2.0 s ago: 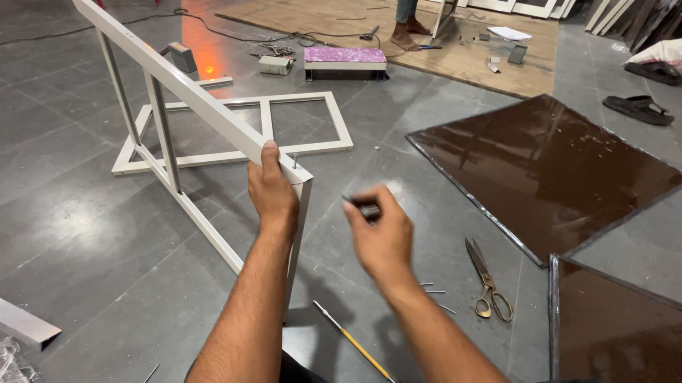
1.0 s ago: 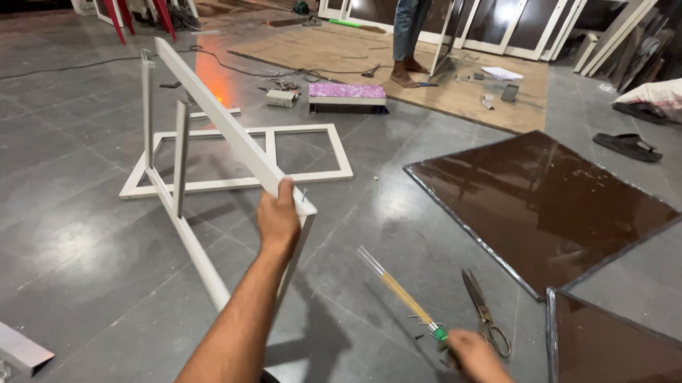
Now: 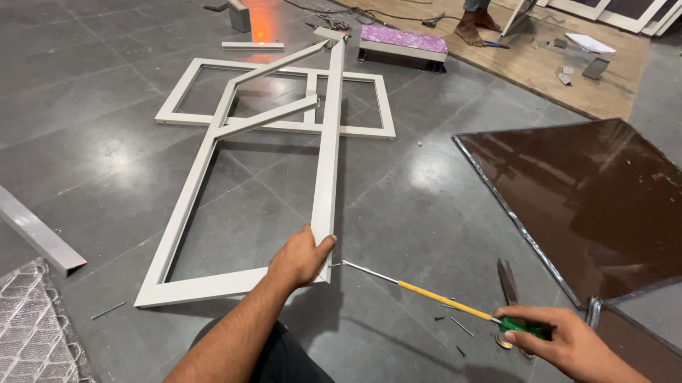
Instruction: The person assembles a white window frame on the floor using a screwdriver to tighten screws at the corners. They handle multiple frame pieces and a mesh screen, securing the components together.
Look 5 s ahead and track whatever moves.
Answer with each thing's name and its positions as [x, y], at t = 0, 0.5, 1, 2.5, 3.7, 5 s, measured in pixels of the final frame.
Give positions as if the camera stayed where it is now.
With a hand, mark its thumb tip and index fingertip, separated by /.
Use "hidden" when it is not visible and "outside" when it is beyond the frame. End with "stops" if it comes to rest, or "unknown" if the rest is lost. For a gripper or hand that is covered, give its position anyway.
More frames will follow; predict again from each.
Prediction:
white window frame with crossbar: [254, 121] [259, 121] [258, 122] [276, 123] [280, 124] [281, 123]
long white mitered rail: [330, 149] [333, 150] [332, 150] [347, 161] stops
yellow screwdriver with green handle: [448, 302] [450, 304] [451, 297] [460, 280] [462, 283] [459, 274]
long silver screw: [336, 265] [337, 264] [335, 264] [337, 278] stops
left hand: [331, 238]/[312, 238] [334, 238]/[314, 237] [332, 239]/[313, 240] [339, 247]/[320, 246] stops
right hand: [506, 335]/[497, 318] [505, 333]/[498, 317] [513, 317]/[502, 315] [520, 303]/[516, 283] [515, 298]/[529, 291] [497, 290]/[510, 282]

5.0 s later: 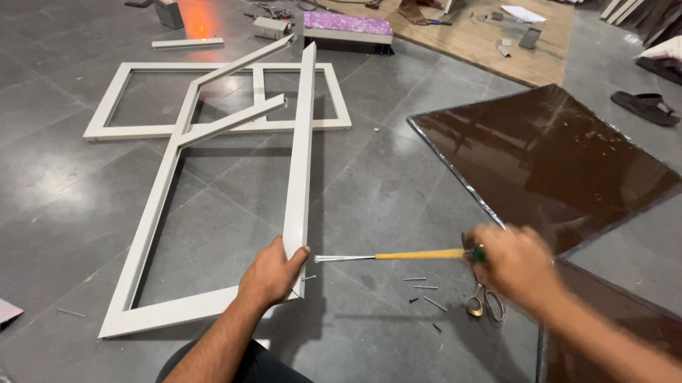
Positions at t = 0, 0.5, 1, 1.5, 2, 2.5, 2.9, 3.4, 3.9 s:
long white mitered rail: [300, 160] [305, 156] [303, 156] [300, 151] [304, 156] [309, 170] [310, 172] [314, 176] [327, 190]
yellow screwdriver with green handle: [421, 254] [355, 355] stops
long silver screw: [309, 278] [319, 275] [316, 275] [315, 278] [355, 275] [378, 276] [388, 283] [370, 271] [352, 259]
left hand: [306, 250]/[290, 250] [313, 247]/[295, 247] [312, 246]/[295, 248] [312, 247]/[289, 246] [311, 247]/[290, 248] [311, 249]/[293, 251] [311, 250]/[294, 253] [315, 248]/[298, 250] [323, 250]/[305, 263]
right hand: [460, 263]/[470, 253] [349, 288]/[349, 297] [320, 272]/[323, 275] [318, 273]/[318, 283] [365, 280]/[363, 270] [386, 287]/[391, 276] [387, 286]/[395, 285] [357, 267]/[357, 266] [330, 239]/[320, 243]

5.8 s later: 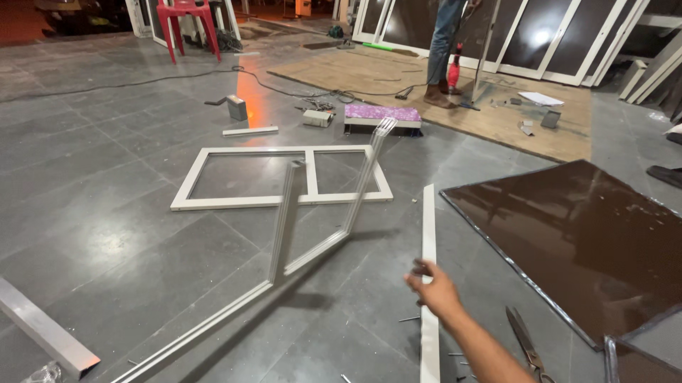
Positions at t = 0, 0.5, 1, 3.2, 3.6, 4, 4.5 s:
white window frame with crossbar: hidden hidden [302, 271] [321, 265] [319, 263] [316, 264] [325, 273]
diamond-pattern metal mesh screen: hidden hidden hidden hidden hidden outside [398, 112]
right hand: [406, 278]/[415, 263] [456, 227]/[481, 202] [429, 241]/[449, 242] [457, 257]/[484, 253] [455, 259]/[484, 252] [463, 245]/[482, 238] [478, 234]/[484, 217]

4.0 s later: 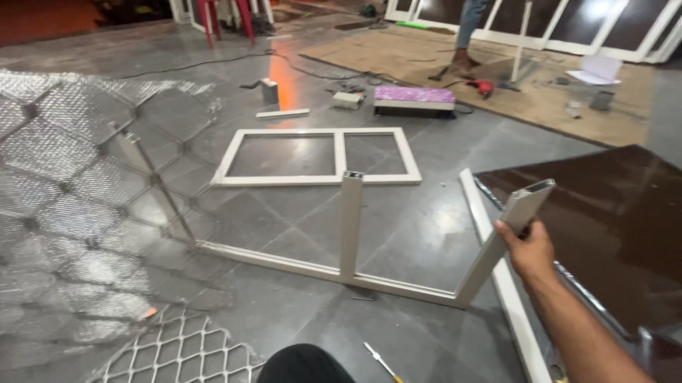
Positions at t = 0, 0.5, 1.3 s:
diamond-pattern metal mesh screen: [96, 207] [430, 84] [467, 51]
left hand: [77, 174]/[87, 174] [321, 5]/[322, 10] outside
right hand: [496, 224]/[518, 219] [512, 213]/[521, 197] [543, 182]/[525, 175]

